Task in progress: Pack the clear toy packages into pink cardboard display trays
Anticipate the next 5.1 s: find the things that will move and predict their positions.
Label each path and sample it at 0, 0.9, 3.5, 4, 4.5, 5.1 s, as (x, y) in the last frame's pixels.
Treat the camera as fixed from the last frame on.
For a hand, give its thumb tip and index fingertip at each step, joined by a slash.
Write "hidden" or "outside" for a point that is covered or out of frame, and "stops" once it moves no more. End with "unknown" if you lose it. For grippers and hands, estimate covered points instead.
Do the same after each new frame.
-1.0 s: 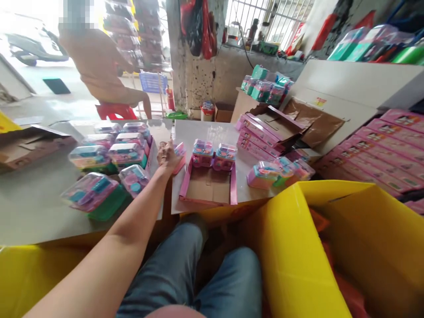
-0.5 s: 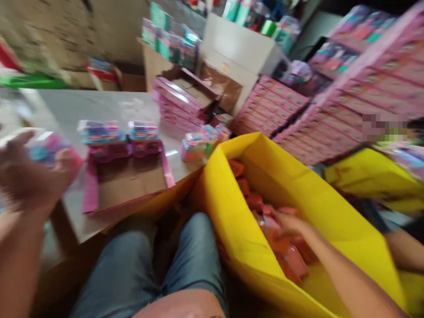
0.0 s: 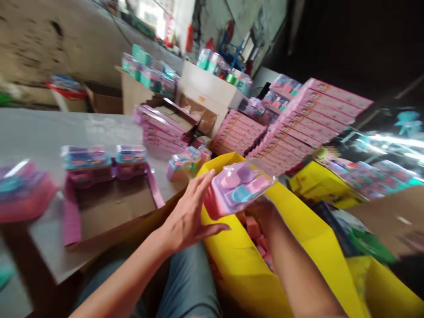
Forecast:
clear toy package with pink base: (237, 187) (96, 189) (95, 186) stops
clear toy package with pink base: (24, 191) (24, 191) (154, 240) (173, 212) (168, 200) (144, 176)
pink cardboard display tray: (111, 203) (115, 216) (113, 206) stops
left hand: (220, 223)/(210, 172) (67, 218)/(72, 204) unknown

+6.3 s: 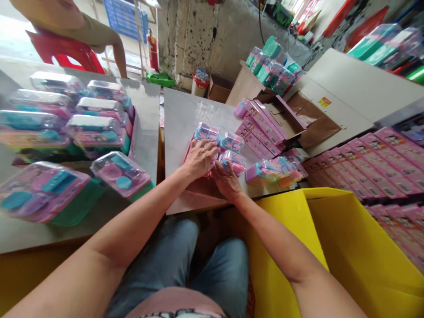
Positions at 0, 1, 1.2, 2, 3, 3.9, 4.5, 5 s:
clear toy package with green base: (123, 176) (123, 176) (123, 176) (158, 189) (207, 177) (215, 178) stops
left hand: (214, 161)/(220, 151) (152, 204)/(153, 193) (122, 207)/(90, 194) (160, 226)/(135, 206) (179, 186)/(182, 179) (182, 189)/(183, 180) (182, 189)/(183, 182) (184, 182)/(183, 177)

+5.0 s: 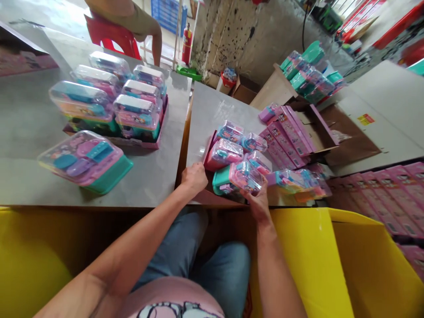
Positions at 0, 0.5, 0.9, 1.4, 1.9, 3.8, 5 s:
clear toy package with green base: (237, 179) (229, 174) (224, 173) (219, 173) stops
clear toy package with green base: (86, 163) (86, 163) (86, 163) (70, 141) (192, 190) (257, 197) (249, 177)
left hand: (202, 175)/(201, 170) (208, 163)/(211, 152) (206, 160)/(209, 158) (137, 158)/(112, 131) unknown
right hand: (240, 189)/(255, 172) (226, 188)/(236, 169) (218, 183)/(223, 169) (220, 186)/(245, 167) (169, 226)/(201, 198) (261, 173)/(272, 159) (248, 174)/(250, 160)

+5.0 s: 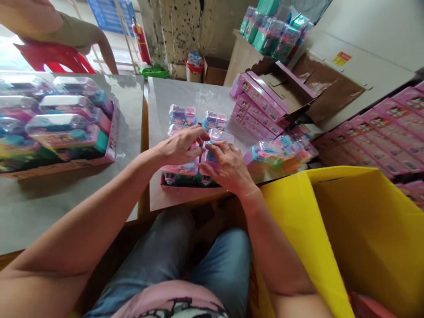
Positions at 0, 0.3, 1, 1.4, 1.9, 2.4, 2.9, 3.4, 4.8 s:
left hand: (205, 151)/(212, 143) (201, 156)/(199, 153) (197, 155)/(196, 155) (194, 171)/(197, 155) (190, 171)/(197, 162) (201, 169)/(202, 151) (203, 140)/(203, 129) (199, 138)/(201, 130) (206, 116)/(200, 107)
right hand: (200, 161)/(204, 145) (200, 170)/(203, 151) (204, 171)/(203, 156) (202, 178)/(199, 153) (208, 178)/(206, 160) (195, 171)/(200, 148) (203, 148)/(202, 127) (208, 150)/(203, 136) (204, 116)/(207, 106)

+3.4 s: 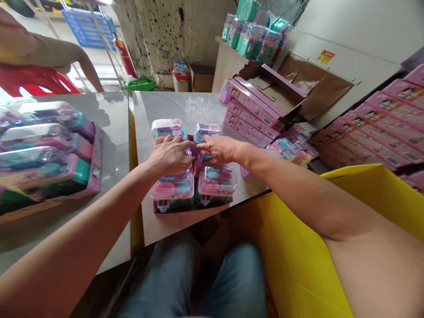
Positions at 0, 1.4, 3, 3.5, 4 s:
clear toy package with pink base: (174, 163) (174, 163) hidden hidden (67, 95)
clear toy package with pink base: (211, 160) (211, 160) hidden hidden (110, 89)
clear toy package with green base: (173, 191) (173, 191) hidden hidden (74, 116)
clear toy package with green base: (217, 185) (217, 185) hidden hidden (120, 109)
pink cardboard display tray: (194, 193) (194, 193) hidden hidden (105, 130)
left hand: (192, 156)/(193, 146) (196, 130)/(190, 120) unknown
right hand: (204, 166)/(196, 151) (195, 129)/(197, 119) unknown

